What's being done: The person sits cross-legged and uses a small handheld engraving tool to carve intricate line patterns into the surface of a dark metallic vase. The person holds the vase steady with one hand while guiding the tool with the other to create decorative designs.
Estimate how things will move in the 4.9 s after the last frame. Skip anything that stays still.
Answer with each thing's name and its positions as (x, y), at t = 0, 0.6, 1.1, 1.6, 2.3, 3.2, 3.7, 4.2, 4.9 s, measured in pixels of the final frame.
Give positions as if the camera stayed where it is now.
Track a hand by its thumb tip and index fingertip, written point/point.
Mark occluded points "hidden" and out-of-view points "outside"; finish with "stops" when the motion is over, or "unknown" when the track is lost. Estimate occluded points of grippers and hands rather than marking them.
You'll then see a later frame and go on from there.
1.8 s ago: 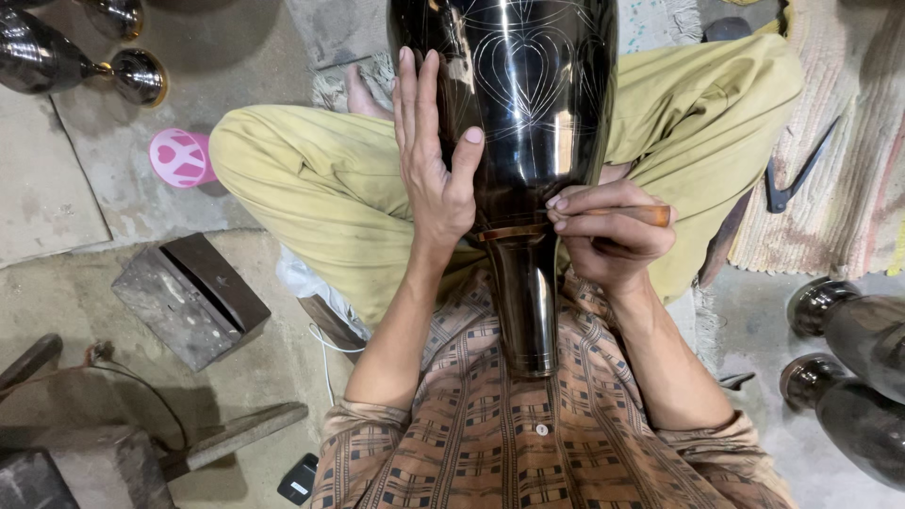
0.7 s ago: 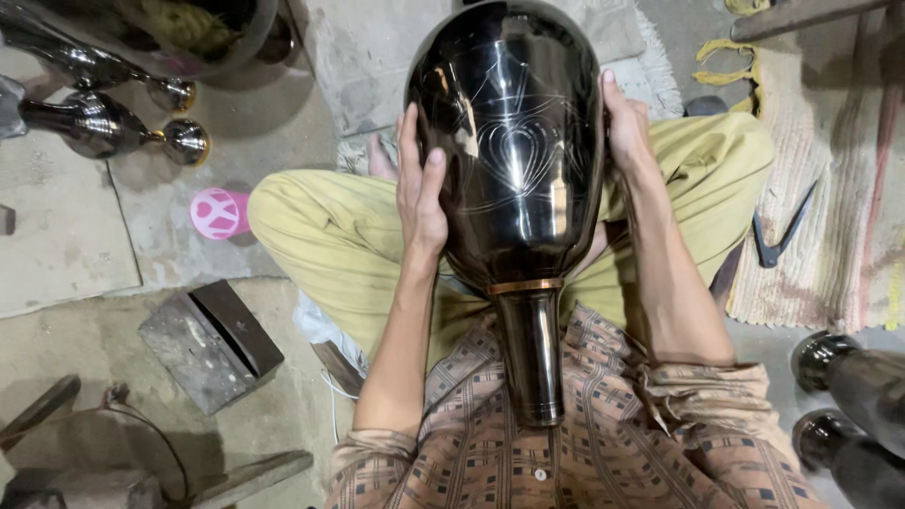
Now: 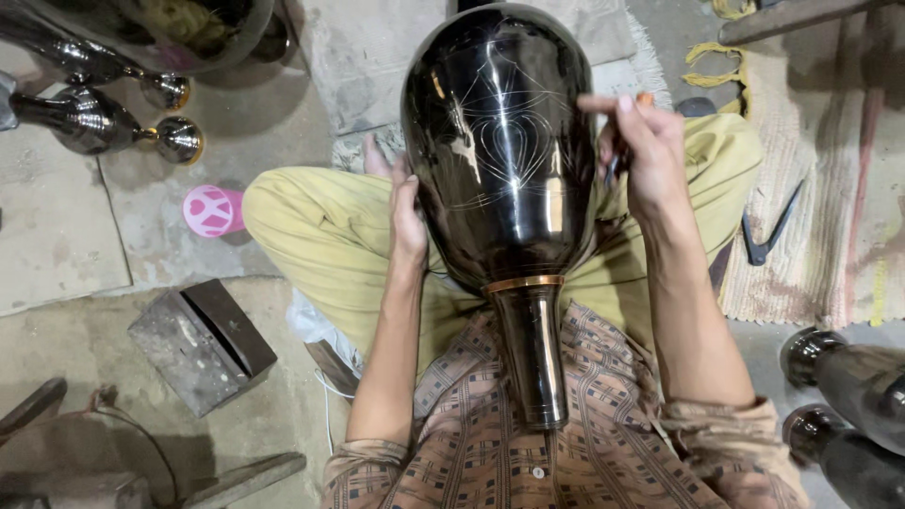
engraving tool with orange wooden handle: (626, 139) (611, 192) (640, 182) (630, 188) (616, 136) (599, 182) (600, 188) (598, 191) (598, 202)
left hand: (410, 180)/(407, 149) (459, 181)/(435, 123) (460, 183)/(433, 125) (458, 186)/(433, 126) (414, 199)/(383, 141) (448, 217)/(409, 153) stops
right hand: (624, 95)/(587, 102) (565, 201)/(580, 163) (597, 181)/(615, 156) (597, 186)/(605, 169) (582, 125)/(582, 111) (541, 194)/(549, 182) (544, 193)/(549, 191) (544, 197)/(547, 194) (546, 210)/(549, 208)

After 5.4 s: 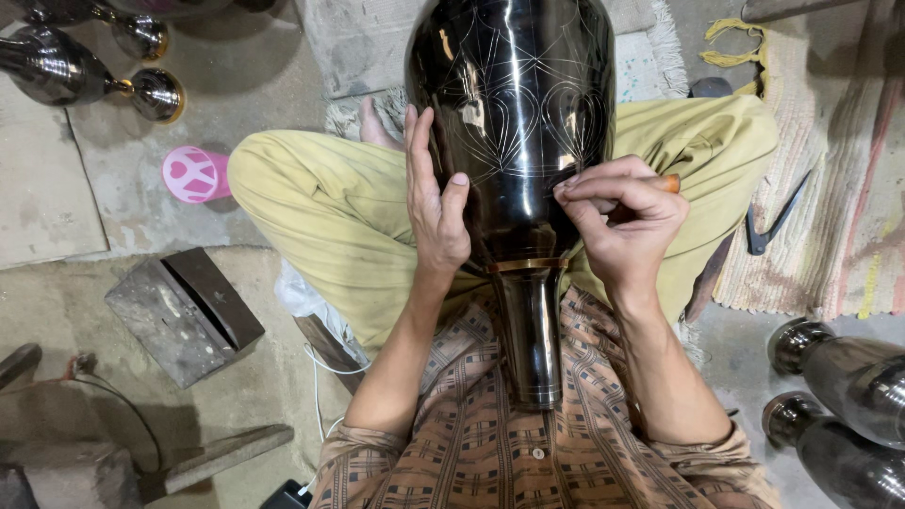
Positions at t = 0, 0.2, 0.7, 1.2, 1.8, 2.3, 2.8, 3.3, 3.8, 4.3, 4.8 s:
engraving tool with orange wooden handle: (622, 185) (622, 191) (623, 202) (621, 212) (619, 227) (616, 238) (625, 213) (633, 193) (640, 177) (618, 148) (622, 149)
left hand: (461, 174)/(423, 113) (461, 175)/(423, 112) (463, 173)/(425, 113) (462, 171)/(424, 111) (462, 171)/(426, 111) (462, 170)/(426, 110) (420, 143)/(398, 107) (465, 152)/(425, 91) (474, 150)/(416, 95) stops
right hand: (564, 190)/(571, 190) (564, 196)/(571, 197) (565, 202)/(572, 206) (563, 213)/(570, 219) (559, 227)/(570, 236) (561, 235)/(567, 249) (635, 126)/(629, 112) (622, 154)/(599, 159) (621, 149)/(616, 133) (563, 158)/(575, 130) (565, 157)/(570, 151)

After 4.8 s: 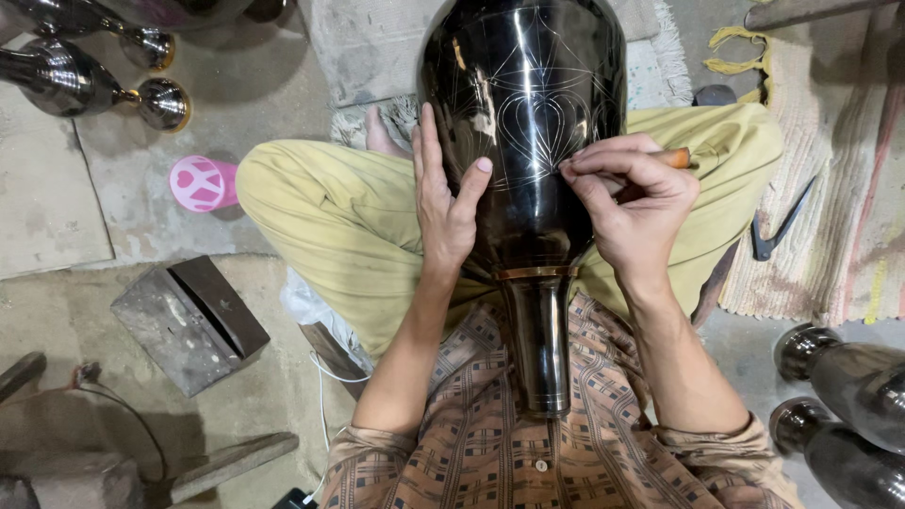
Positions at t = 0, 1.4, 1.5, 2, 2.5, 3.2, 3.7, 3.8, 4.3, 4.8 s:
engraving tool with orange wooden handle: (629, 163) (625, 185) (626, 184) (625, 189) (621, 197) (621, 214) (620, 219) (619, 218) (621, 227) (618, 236)
right hand: (573, 170)/(577, 164) (569, 189)/(573, 190) (568, 188)/(572, 191) (570, 190)/(572, 193) (570, 201)/(572, 204) (569, 215)/(571, 223) (565, 220)/(571, 230) (567, 219)/(571, 227) (562, 227)/(571, 238) (566, 236)/(571, 249)

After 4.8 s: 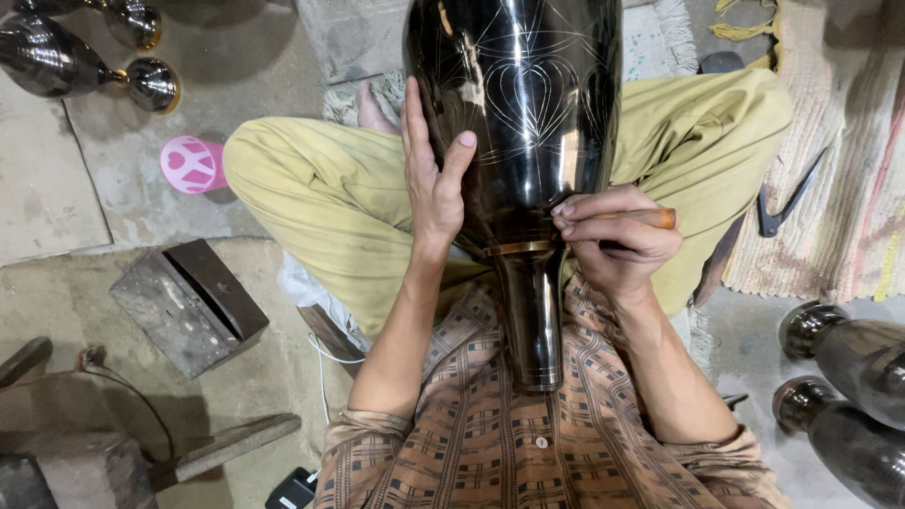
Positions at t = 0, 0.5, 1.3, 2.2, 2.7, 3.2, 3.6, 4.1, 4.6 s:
large dark metallic engraved vase: (515, 127) (514, 125) (523, 124) (545, 124) (542, 121) (530, 119) (515, 128) (514, 126) (526, 126)
engraving tool with orange wooden handle: (619, 216) (614, 224) (680, 209) (460, 307) (443, 324) (664, 167) (660, 117) (656, 63) (666, 68)
left hand: (467, 136)/(404, 78) (469, 134)/(411, 80) (460, 127)/(397, 68) (479, 35)/outside (489, 39)/outside (446, 84)/(408, 34) (420, 58)/(393, 16) (412, 99)/(400, 59) (426, 95)/(390, 37)
right hand: (565, 217)/(570, 231) (566, 221)/(567, 235) (647, 203)/(644, 191) (437, 328)/(430, 312) (436, 346)/(417, 318) (618, 175)/(609, 176) (628, 23)/(593, 62) (611, 49)/(622, 24) (649, 90)/(614, 101)

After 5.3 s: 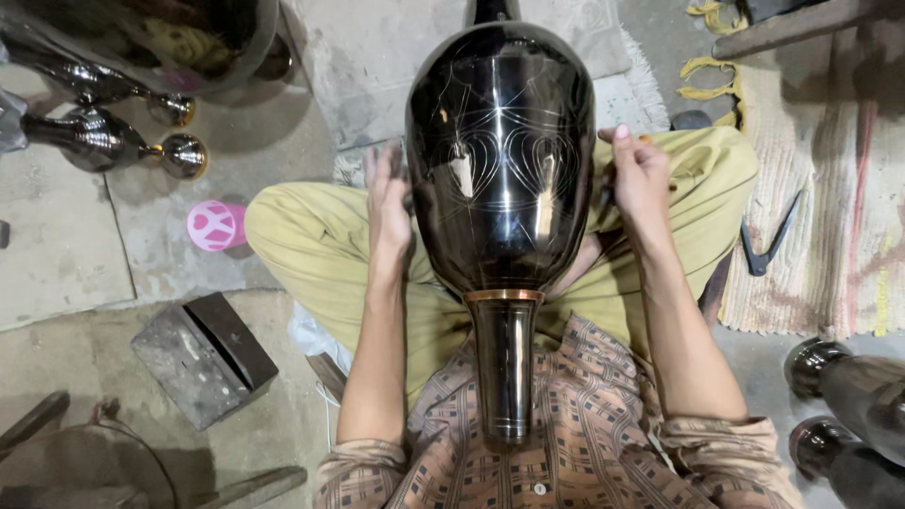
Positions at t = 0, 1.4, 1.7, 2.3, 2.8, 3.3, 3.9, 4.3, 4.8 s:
engraving tool with orange wooden handle: (636, 147) (622, 165) (626, 202) (596, 217) (610, 226) (608, 229) (599, 237) (608, 230) (604, 230)
left hand: (401, 177)/(391, 139) (414, 175)/(412, 159) (429, 243)/(401, 204) (501, 319)/(532, 290) (488, 175)/(503, 121) stops
right hand: (618, 114)/(594, 124) (599, 144)/(588, 134) (607, 187)/(609, 160) (550, 215)/(567, 187) (563, 219)/(578, 207) (562, 215)/(571, 212) (554, 221)/(561, 220) (561, 218)/(570, 213) (561, 220)/(568, 217)

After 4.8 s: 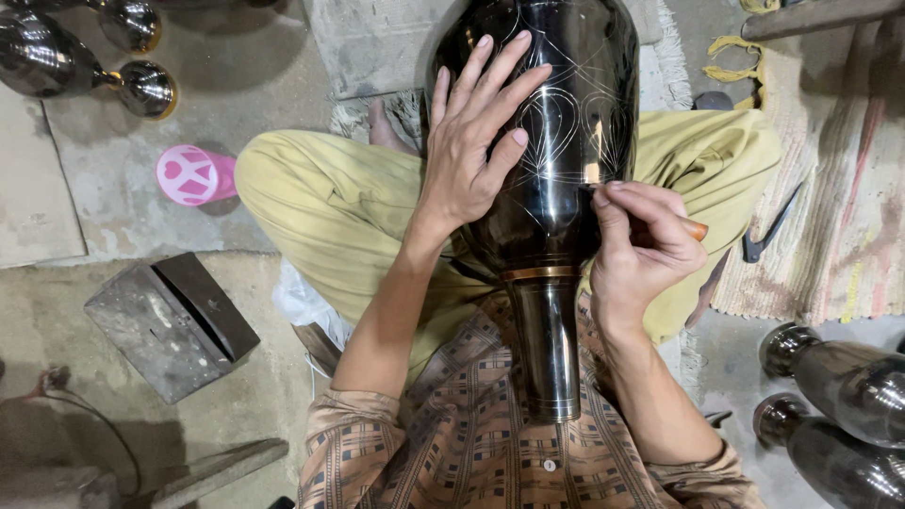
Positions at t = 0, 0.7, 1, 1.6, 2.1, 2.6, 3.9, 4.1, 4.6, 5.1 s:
engraving tool with orange wooden handle: (649, 208) (639, 224) (635, 231) (631, 233) (625, 238) (617, 244) (611, 248) (608, 252) (609, 243) (610, 239)
left hand: (528, 131)/(542, 69) (527, 131)/(541, 67) (526, 132)/(541, 67) (526, 134)/(538, 69) (522, 134)/(536, 69) (519, 132)/(528, 69) (513, 140)/(521, 75) stops
right hand: (598, 193)/(611, 191) (584, 205)/(595, 206) (581, 215)/(588, 214) (578, 219)/(586, 221) (572, 220)/(580, 226) (563, 235)/(569, 242) (564, 242)/(560, 251) stops

